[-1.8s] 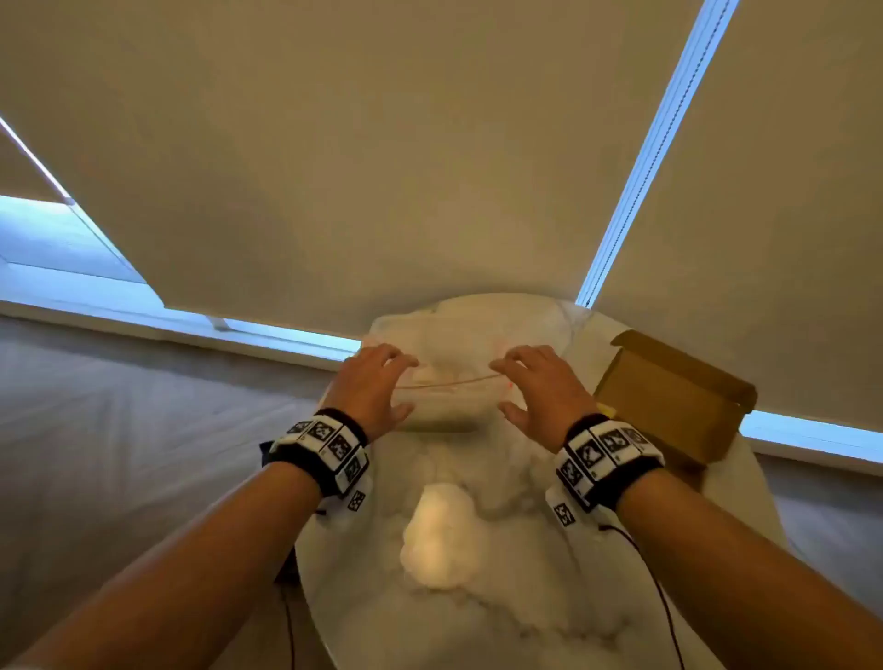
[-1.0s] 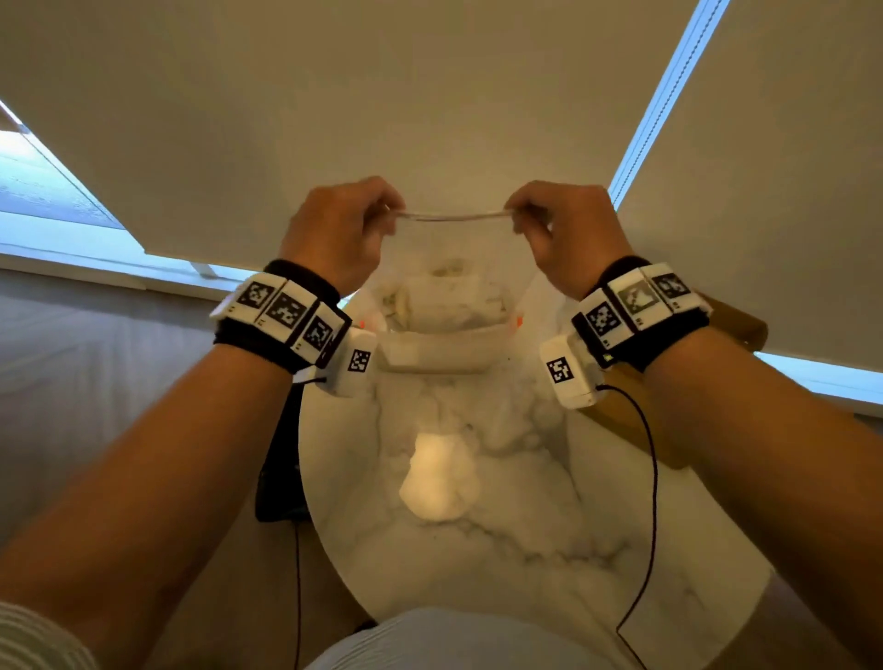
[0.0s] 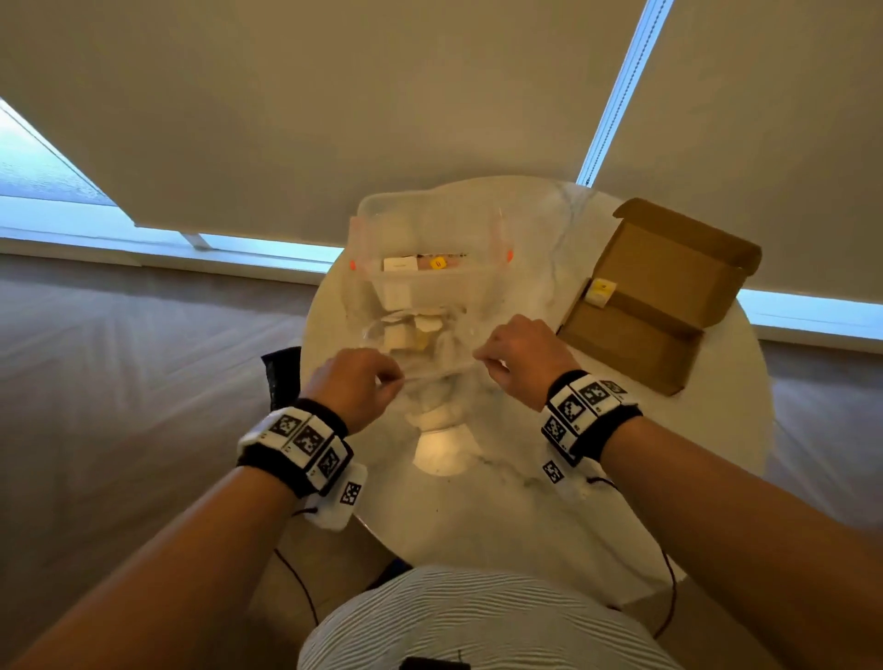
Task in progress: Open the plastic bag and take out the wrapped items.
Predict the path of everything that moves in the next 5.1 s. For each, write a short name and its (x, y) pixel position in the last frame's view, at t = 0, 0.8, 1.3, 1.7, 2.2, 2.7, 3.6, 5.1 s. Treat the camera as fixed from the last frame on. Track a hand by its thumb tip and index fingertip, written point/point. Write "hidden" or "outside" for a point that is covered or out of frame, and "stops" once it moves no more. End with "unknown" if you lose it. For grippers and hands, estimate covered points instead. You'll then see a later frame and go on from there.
clear plastic zip bag: (430, 352) (453, 366) (450, 369) (450, 365) (451, 359) (455, 357) (456, 374) (456, 392)
left hand: (402, 381)/(403, 384) (461, 390)/(461, 394) (460, 391)/(458, 394) (457, 383)/(457, 385) (454, 380)/(455, 386) (447, 366)/(454, 369) (427, 335)/(456, 309) (407, 349)/(398, 368)
right hand: (488, 362)/(481, 362) (481, 376)/(480, 401) (462, 384)/(461, 393) (471, 385)/(462, 389) (468, 383)/(461, 387) (469, 386)/(470, 396) (479, 461)/(452, 425) (525, 413)/(523, 419)

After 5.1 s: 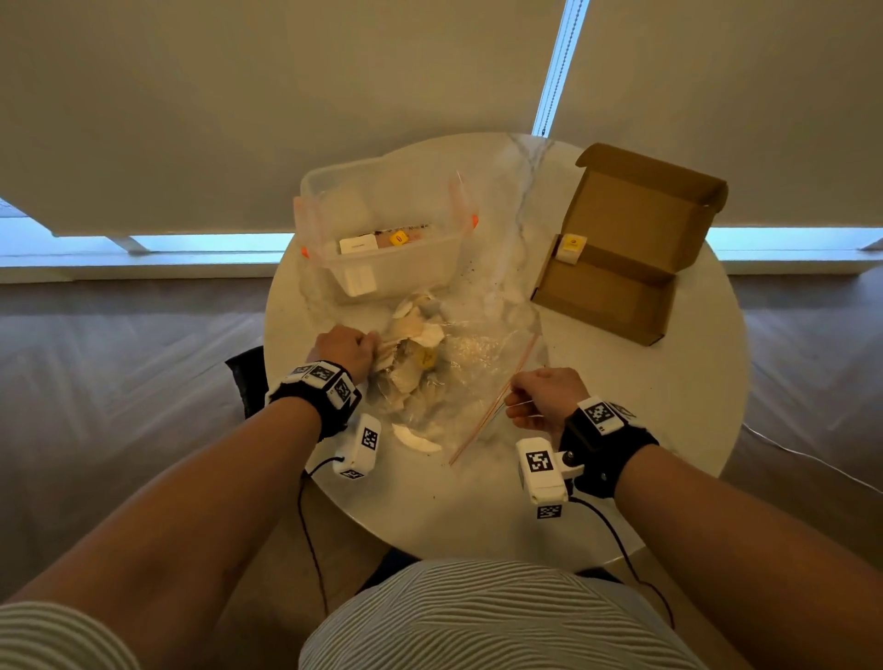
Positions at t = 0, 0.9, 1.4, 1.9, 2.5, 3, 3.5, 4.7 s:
clear plastic zip bag: (439, 373) (423, 371) (416, 371) (432, 364) (434, 360) (420, 379) (421, 371) (418, 368)
left hand: (380, 335)/(374, 357) (344, 363)/(340, 344) (325, 377)/(325, 378) (340, 334)/(338, 338) (348, 304)/(347, 305) (353, 415)/(362, 416) (354, 314)/(361, 309) (350, 273)/(354, 279)
right hand: (513, 384)/(512, 392) (486, 361)/(484, 381) (492, 366)/(494, 370) (508, 348)/(509, 357) (510, 343)/(510, 353) (497, 383)/(500, 389) (497, 380)/(500, 383) (502, 376)/(505, 381)

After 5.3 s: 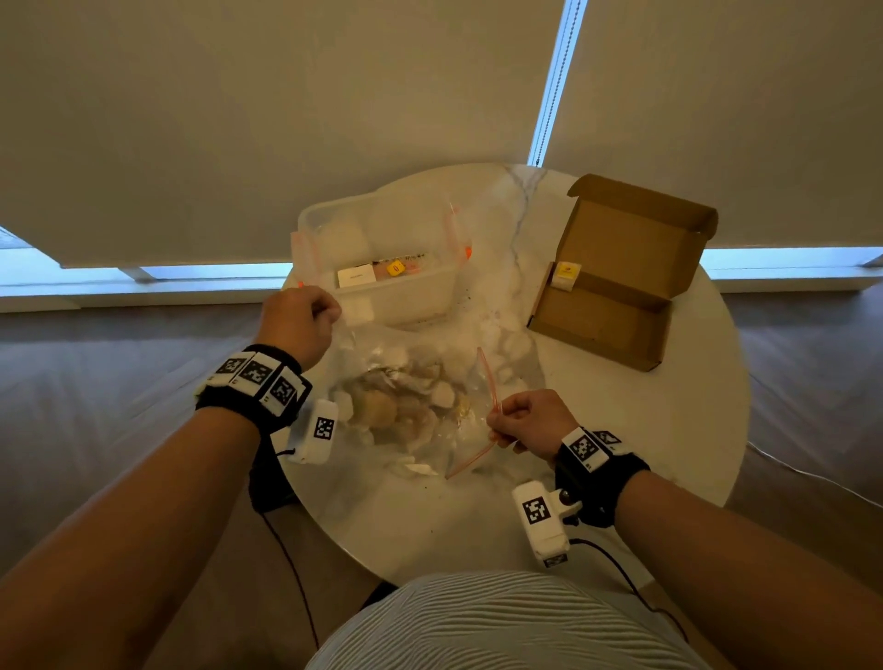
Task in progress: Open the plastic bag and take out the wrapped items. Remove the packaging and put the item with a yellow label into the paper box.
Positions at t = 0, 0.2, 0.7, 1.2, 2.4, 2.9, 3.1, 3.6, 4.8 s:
clear plastic zip bag: (411, 401) (410, 400) (401, 391) (411, 384) (386, 390) (388, 392) (392, 388) (410, 396) (410, 396)
bunch of yellow-label tea bags: hidden hidden hidden (449, 370) (437, 378) (467, 374) (486, 354) (501, 357) (460, 332)
left hand: (336, 313)/(340, 317) (339, 314)/(344, 317) (447, 380)/(467, 348) (431, 387)/(422, 345) (414, 387)/(409, 343) (417, 391)/(411, 347) (433, 392)/(428, 350) (519, 391)/(517, 337) (470, 329)/(477, 334)
right hand: (489, 418)/(491, 421) (486, 418)/(488, 421) (473, 389)/(458, 375) (494, 397)/(483, 395) (444, 396)/(441, 381) (482, 382)/(480, 380) (496, 364)/(497, 362) (504, 372)/(498, 360) (504, 356)/(507, 336)

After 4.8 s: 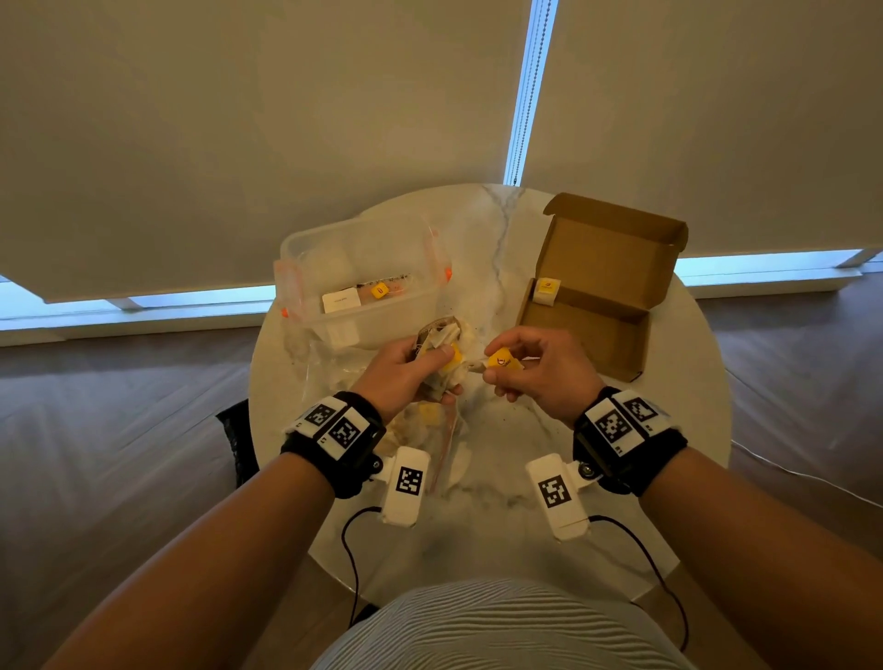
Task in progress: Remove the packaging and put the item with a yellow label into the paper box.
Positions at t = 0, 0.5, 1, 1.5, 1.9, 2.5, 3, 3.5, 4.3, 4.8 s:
bunch of yellow-label tea bags: (440, 354) (438, 359) (446, 370) (438, 365) (442, 372) (438, 361) (419, 352) (424, 354) (441, 337) (446, 335)
tea bag with yellow label: (497, 361) (500, 363) (501, 362) (492, 356) (486, 356) (471, 341) (476, 328) (470, 331) (548, 283) (540, 292)
left hand: (450, 350)/(458, 354) (452, 355)/(458, 354) (450, 362)/(463, 365) (441, 355)/(454, 357) (445, 365)/(461, 364) (437, 349)/(450, 361) (417, 333)/(439, 331) (420, 338)/(443, 340) (440, 327)/(460, 330) (445, 325)/(457, 336)
right hand: (485, 375)/(487, 356) (489, 384)/(482, 366) (485, 386)/(479, 341) (490, 367)/(490, 348) (482, 363)/(485, 350) (469, 347)/(472, 342) (506, 329)/(507, 325) (502, 319)/(494, 315) (556, 280)/(557, 277) (542, 295)/(539, 293)

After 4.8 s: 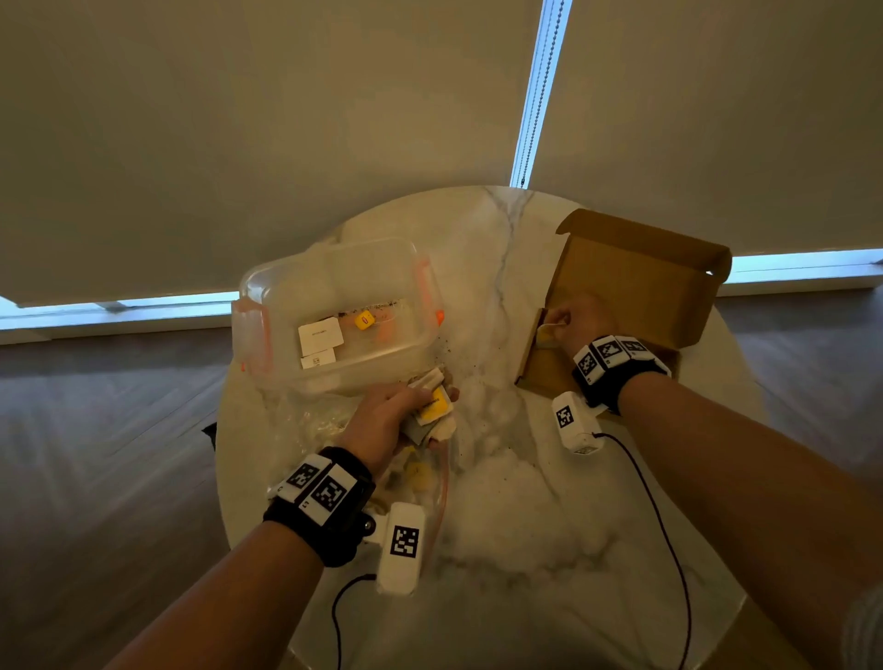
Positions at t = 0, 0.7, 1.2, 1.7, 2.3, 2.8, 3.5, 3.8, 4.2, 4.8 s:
bunch of yellow-label tea bags: (432, 407) (427, 405) (427, 404) (437, 399) (439, 408) (437, 412) (429, 404) (424, 408) (405, 421) (398, 411)
tea bag with yellow label: hidden hidden hidden hidden hidden (468, 363) (466, 406) (460, 407) (482, 396) (469, 415)
left hand: (432, 392)/(448, 398) (422, 392)/(444, 397) (420, 391)/(441, 398) (438, 384)/(454, 389) (438, 385)/(458, 414) (439, 408)/(458, 402) (436, 409)/(446, 378) (436, 410)/(449, 391) (388, 402)/(430, 388) (435, 392)/(444, 399)
right hand: (551, 331)/(547, 327) (547, 323)/(570, 337) (546, 324)/(560, 345) (550, 339)/(563, 356) (442, 397)/(456, 395) (474, 364)/(481, 351) (469, 394)/(464, 386) (465, 382)/(457, 374) (487, 371)/(480, 364) (472, 399)/(468, 401)

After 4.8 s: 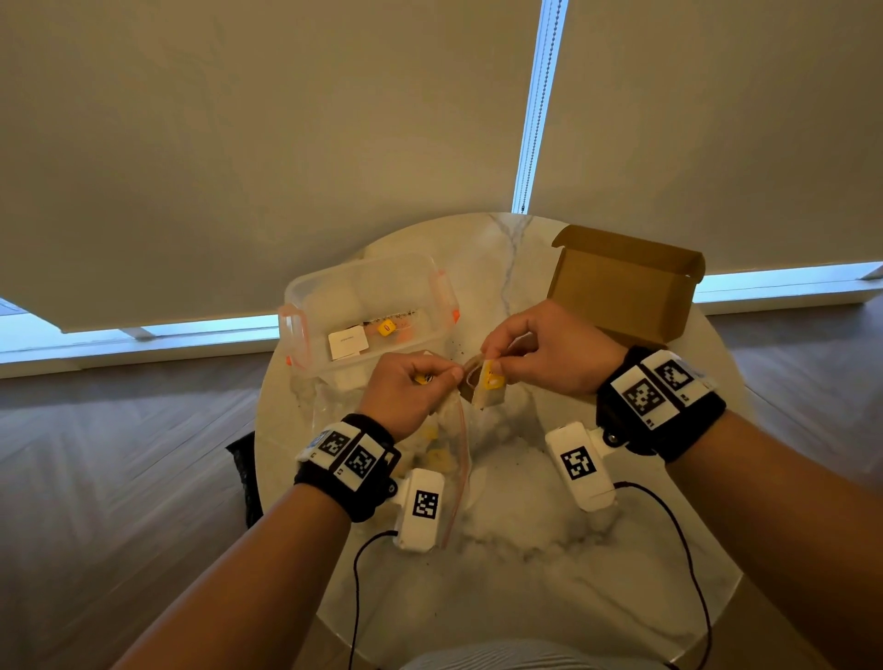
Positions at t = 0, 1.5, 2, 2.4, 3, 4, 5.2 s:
bunch of yellow-label tea bags: (426, 384) (436, 384) (433, 388) (434, 385) (431, 378) (458, 407) (460, 415)
tea bag with yellow label: (487, 381) (569, 326) (548, 354) (549, 350) (542, 353) (542, 353) hidden
left hand: (457, 368)/(465, 372) (430, 380)/(453, 358) (431, 397)/(452, 367) (433, 396)/(453, 364) (436, 388)/(450, 351) (469, 405)/(477, 394) (461, 453)/(480, 403)
right hand: (489, 368)/(486, 368) (577, 319)/(579, 306) (552, 345)/(550, 337) (549, 343)/(557, 356) (560, 346)/(565, 357) (580, 419)/(580, 411) (459, 395)/(461, 386)

